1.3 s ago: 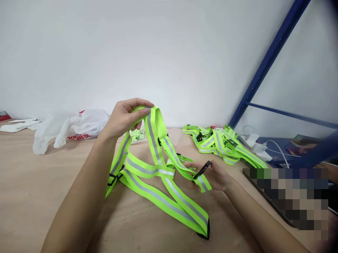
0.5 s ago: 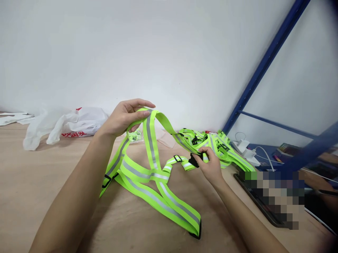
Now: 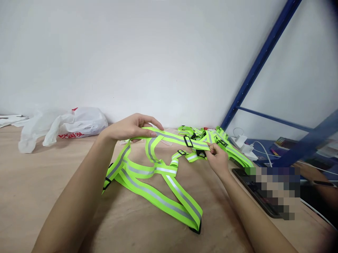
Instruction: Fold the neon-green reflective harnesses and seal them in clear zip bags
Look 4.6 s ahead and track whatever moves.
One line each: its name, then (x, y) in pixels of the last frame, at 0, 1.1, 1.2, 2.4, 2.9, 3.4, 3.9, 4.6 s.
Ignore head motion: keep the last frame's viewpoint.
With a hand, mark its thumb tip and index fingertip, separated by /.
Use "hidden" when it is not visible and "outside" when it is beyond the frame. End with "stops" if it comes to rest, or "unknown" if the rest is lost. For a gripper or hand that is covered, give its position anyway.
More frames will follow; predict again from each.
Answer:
neon-green reflective harness: (157, 169) (159, 168) (158, 168) (161, 163) (169, 169) (191, 199) (166, 192) (153, 191)
left hand: (159, 135)/(163, 132) (153, 122)/(152, 122) (150, 119)/(149, 120) (149, 116)/(147, 116) (133, 107)/(134, 105) (175, 237)/(184, 202) (106, 193)/(107, 188) (145, 201)/(141, 192)
right hand: (206, 149)/(213, 155) (199, 149)/(202, 149) (201, 149)/(200, 152) (219, 136)/(218, 134) (251, 125)/(252, 127) (243, 134)/(241, 136) (255, 147)/(250, 149) (216, 167)/(215, 167)

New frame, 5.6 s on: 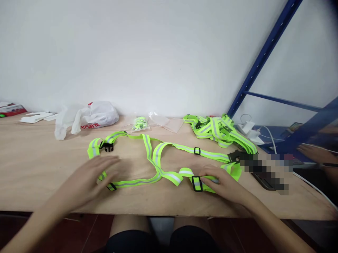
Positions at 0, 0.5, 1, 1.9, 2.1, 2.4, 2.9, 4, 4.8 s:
neon-green reflective harness: (157, 162) (151, 163) (154, 166) (157, 164) (158, 166) stops
left hand: (117, 174)/(122, 163) (120, 182)/(125, 179) (116, 181)/(117, 180) (160, 212)/(165, 182) (157, 207)/(160, 179) (156, 207)/(158, 178) (156, 206)/(157, 176) stops
right hand: (200, 177)/(196, 180) (210, 176)/(203, 177) (207, 183)/(203, 182) (197, 187)/(186, 178) (202, 185)/(194, 178) (211, 179)/(205, 178) (224, 185)/(230, 192) (210, 190)/(191, 179) (230, 197)/(221, 194)

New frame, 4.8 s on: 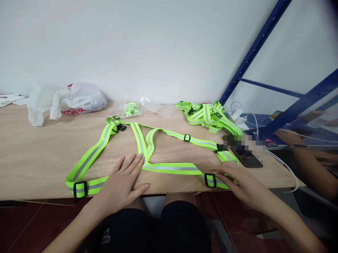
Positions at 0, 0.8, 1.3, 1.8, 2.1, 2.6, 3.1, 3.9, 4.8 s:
neon-green reflective harness: (149, 153) (147, 153) (145, 152) (142, 153) (142, 153) (143, 152) (142, 152) (143, 155) (146, 158)
right hand: (216, 174)/(208, 172) (248, 159)/(234, 147) (250, 151)/(246, 145) (256, 149)/(266, 144) (251, 150)/(253, 151) (252, 186)/(258, 174) (242, 171)/(232, 158) (240, 176)/(219, 168) (250, 181)/(237, 178)

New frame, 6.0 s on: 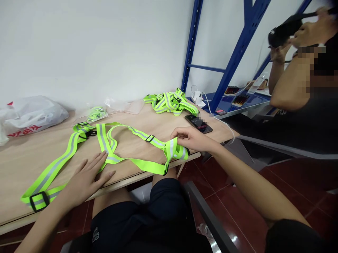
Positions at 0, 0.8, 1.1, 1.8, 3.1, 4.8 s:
neon-green reflective harness: (112, 149) (102, 152) (100, 153) (113, 153) (107, 151) (135, 135)
left hand: (111, 173)/(109, 155) (105, 174)/(104, 157) (106, 174)/(105, 157) (107, 175)/(105, 157) (43, 203)/(59, 185) unknown
right hand: (175, 142)/(172, 142) (181, 130)/(178, 132) (178, 131)/(178, 130) (190, 133)/(195, 133) (132, 144)/(131, 145) (202, 61)/(202, 67)

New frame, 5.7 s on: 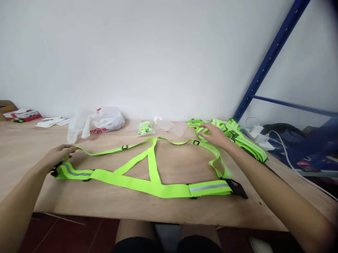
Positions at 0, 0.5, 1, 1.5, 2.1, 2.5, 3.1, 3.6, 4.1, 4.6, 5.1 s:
left hand: (80, 142)/(76, 147) (168, 212)/(184, 191) (201, 220)/(216, 196) (202, 214)/(213, 194) (218, 170)/(225, 169) (196, 148)/(206, 141) (189, 138)/(189, 140) (187, 143)/(190, 144) (182, 146)/(186, 145) (188, 138)/(189, 138) (187, 138)/(192, 135)
right hand: (199, 132)/(199, 129) (201, 205)/(196, 181) (223, 185)/(216, 178) (226, 188)/(232, 171) (228, 193)/(227, 178) stops

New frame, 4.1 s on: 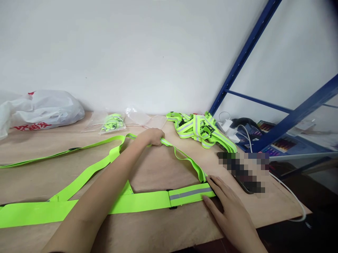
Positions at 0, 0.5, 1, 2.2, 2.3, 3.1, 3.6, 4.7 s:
left hand: (158, 143)/(163, 141) (164, 135)/(166, 134) (163, 133)/(169, 131) (170, 136)/(168, 131) (169, 136)/(170, 130) (166, 135)/(169, 129) (165, 134)/(169, 128) (164, 135)/(167, 133)
right hand: (206, 195)/(206, 177) (206, 195)/(206, 178) (206, 195)/(205, 177) (206, 192)/(205, 179) (206, 192)/(205, 178) (206, 192)/(205, 179) (212, 190)/(206, 185) (215, 193)/(208, 186)

